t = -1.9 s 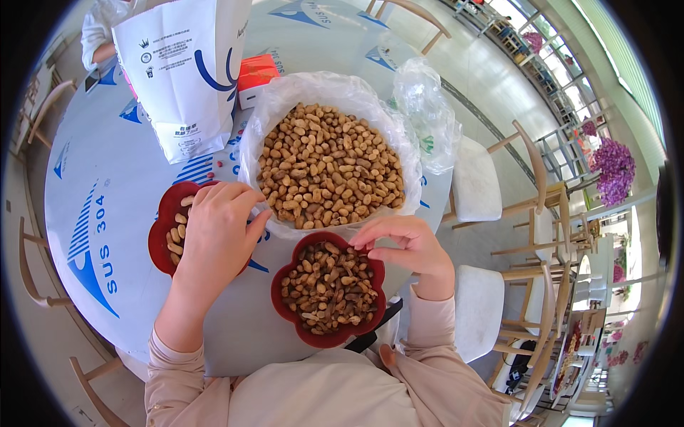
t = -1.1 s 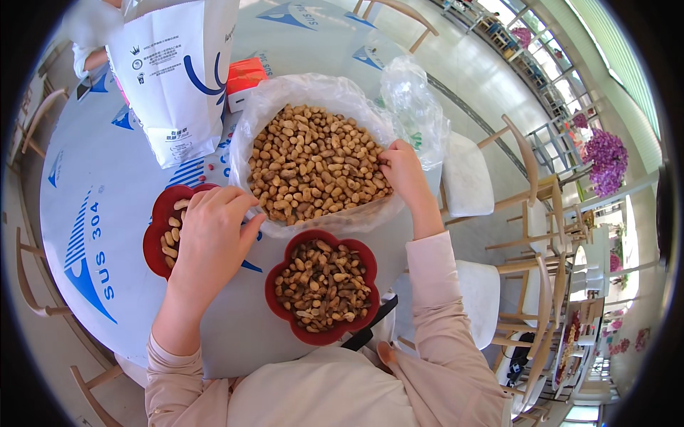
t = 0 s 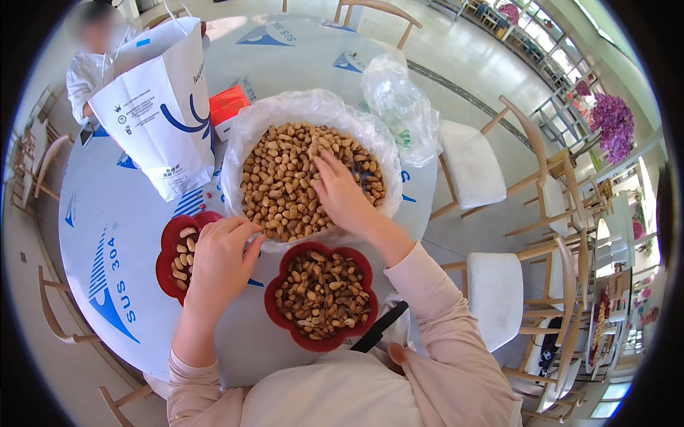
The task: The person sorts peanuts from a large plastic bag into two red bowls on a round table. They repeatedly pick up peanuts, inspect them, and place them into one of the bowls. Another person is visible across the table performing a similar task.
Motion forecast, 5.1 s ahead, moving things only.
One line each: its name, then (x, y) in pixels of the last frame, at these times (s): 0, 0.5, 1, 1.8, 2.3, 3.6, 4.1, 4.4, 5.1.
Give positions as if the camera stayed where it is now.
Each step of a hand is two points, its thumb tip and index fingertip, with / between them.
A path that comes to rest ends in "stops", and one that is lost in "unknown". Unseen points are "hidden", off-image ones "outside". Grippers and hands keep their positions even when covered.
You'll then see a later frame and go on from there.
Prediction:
left hand: (259, 238)/(256, 231) (308, 196)/(313, 177) (293, 188)/(299, 160) (320, 250)/(327, 235) (281, 192)/(284, 181) (317, 188)/(325, 179) (315, 193)/(322, 187) (320, 186)/(322, 181) (251, 196)/(264, 183)
right hand: (316, 185)/(318, 159) (366, 188)/(355, 179) (373, 208)/(369, 198) (388, 226)/(387, 215) (385, 228)/(383, 217) (381, 228)/(380, 218) (381, 227)/(379, 218) (382, 227)/(379, 218) (331, 195)/(331, 187)

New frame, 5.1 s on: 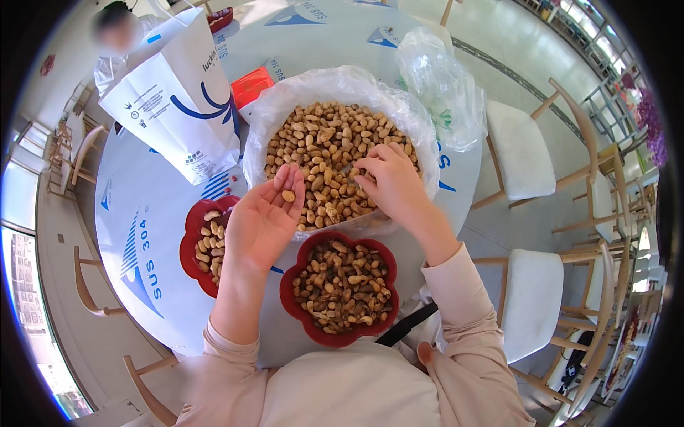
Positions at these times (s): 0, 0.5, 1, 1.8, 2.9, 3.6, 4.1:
handful of peanuts: (287, 195) (292, 195) (309, 204) (302, 193) (255, 184) (262, 185) (269, 186)
left hand: (270, 182)/(285, 167) (271, 181)/(287, 167) (290, 186)/(310, 173) (280, 180)/(300, 162) (235, 174)/(251, 154) (240, 177)/(257, 155) (250, 176)/(268, 157)
right hand: (360, 181)/(360, 171) (364, 182)/(366, 173) (323, 147)/(322, 137) (330, 118)/(324, 114) (399, 142)/(389, 145) (335, 167)/(317, 162) (337, 171)/(325, 157)

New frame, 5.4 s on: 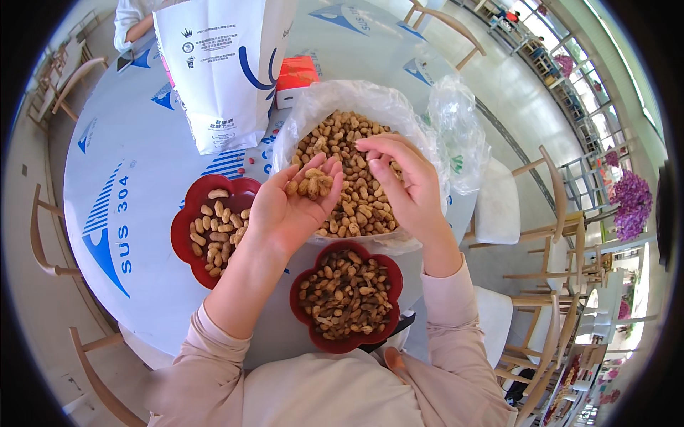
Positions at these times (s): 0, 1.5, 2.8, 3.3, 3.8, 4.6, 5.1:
left hand: (294, 167)/(319, 155) (291, 134)/(274, 124) (279, 141)/(298, 114) (301, 225)/(300, 168) (299, 236)/(301, 185) (308, 187)/(323, 183) (323, 198)/(345, 203)
right hand: (369, 165)/(361, 146) (422, 208)/(427, 193) (413, 213)/(426, 190) (395, 238)/(398, 225) (405, 244)/(404, 237) (425, 181)/(418, 167) (413, 200)/(412, 184)

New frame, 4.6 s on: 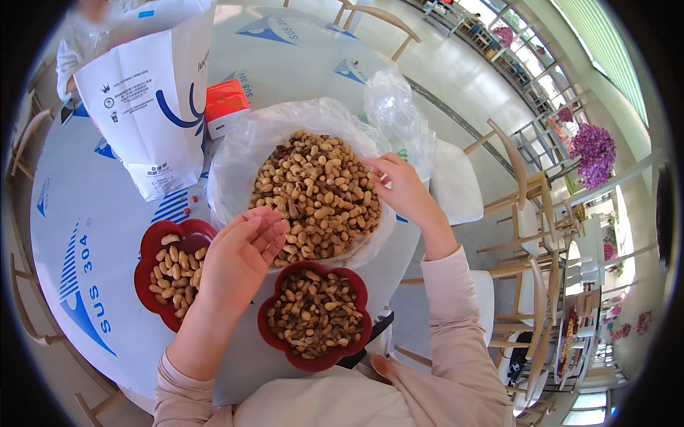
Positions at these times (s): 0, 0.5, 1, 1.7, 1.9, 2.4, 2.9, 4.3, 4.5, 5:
handful of peanuts: hidden (369, 196) (300, 251) (298, 248) (299, 248) (299, 249) (299, 247) (312, 266) (308, 262) (304, 263)
left hand: (251, 217)/(266, 209) (269, 224)/(293, 223) (279, 234)/(309, 228) (275, 231)/(306, 223) (275, 231)/(306, 224) (275, 231)/(307, 224) (274, 230)/(304, 221) (294, 246)/(322, 236) (289, 244)/(317, 233) (294, 242)/(319, 231)
right hand: (373, 183)/(363, 170) (362, 206)/(358, 190) (345, 181)/(336, 160) (352, 177)/(350, 164) (361, 178)/(358, 168) (354, 186)/(350, 178) (359, 186)/(355, 179) (327, 218)/(331, 206) (321, 251)/(319, 233) (303, 184)/(297, 162)

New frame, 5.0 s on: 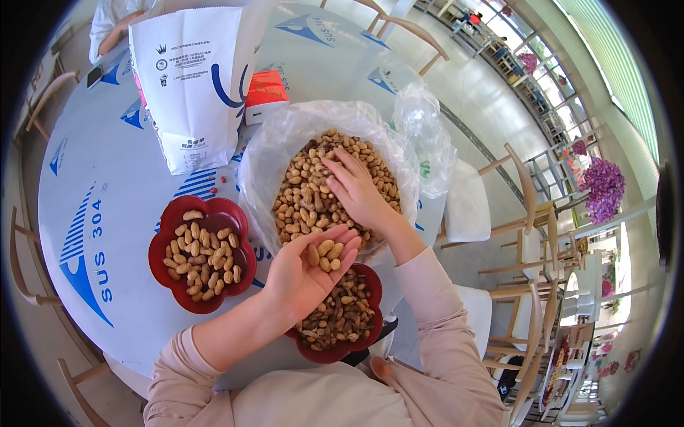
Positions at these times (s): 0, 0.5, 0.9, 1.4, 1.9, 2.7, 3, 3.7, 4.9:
handful of peanuts: (326, 255) (321, 247) (310, 238) (305, 230) (163, 232) hidden hidden hidden hidden
small handful of peanuts: hidden hidden hidden hidden hidden hidden hidden (272, 228) (266, 209)
left hand: (319, 234)/(343, 226) (312, 226)/(338, 217) (297, 218)/(320, 205) (289, 211)/(314, 195) (142, 201)/(181, 185) (300, 162)/(295, 160) (299, 170)/(292, 165) (269, 196)/(300, 185) (250, 179)/(291, 163)
right hand: (330, 181)/(327, 159) (359, 146)/(355, 138) (346, 142)/(344, 134) (338, 207)/(326, 193) (397, 237)/(388, 236) (392, 257)/(385, 255) (396, 257)/(389, 254) (336, 158)/(334, 155) (324, 179)/(323, 169)

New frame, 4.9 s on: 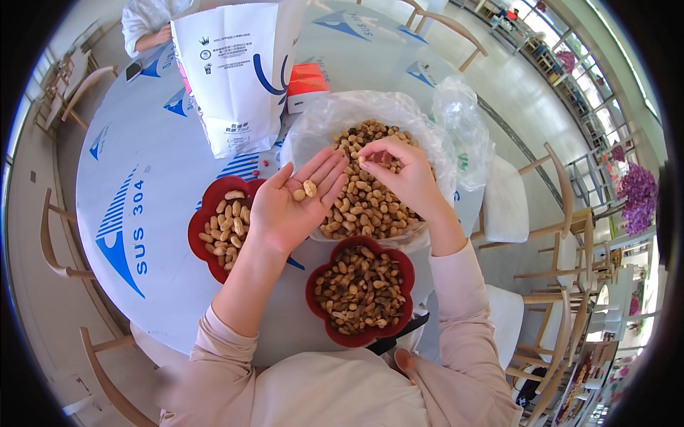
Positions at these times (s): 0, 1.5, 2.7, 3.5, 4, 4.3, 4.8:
white printed paper bag: (235, 73) (230, 47) (270, 88) outside (417, 47) (430, 55) (434, 54)
small handful of peanuts: (306, 191) (279, 182) hidden hidden hidden (317, 79) (242, 232)
left hand: (291, 162)/(332, 149) (267, 163)/(289, 142) (221, 96)/(233, 110) (284, 25)/(291, 35) (382, 60)/(385, 66) (332, 62)/(347, 61) (229, 200)/(268, 180)
right hand: (363, 165)/(362, 155) outside (295, 60)/(323, 41) outside (457, 38)/(451, 40) (467, 57)/(463, 58) (470, 131)/(469, 118)

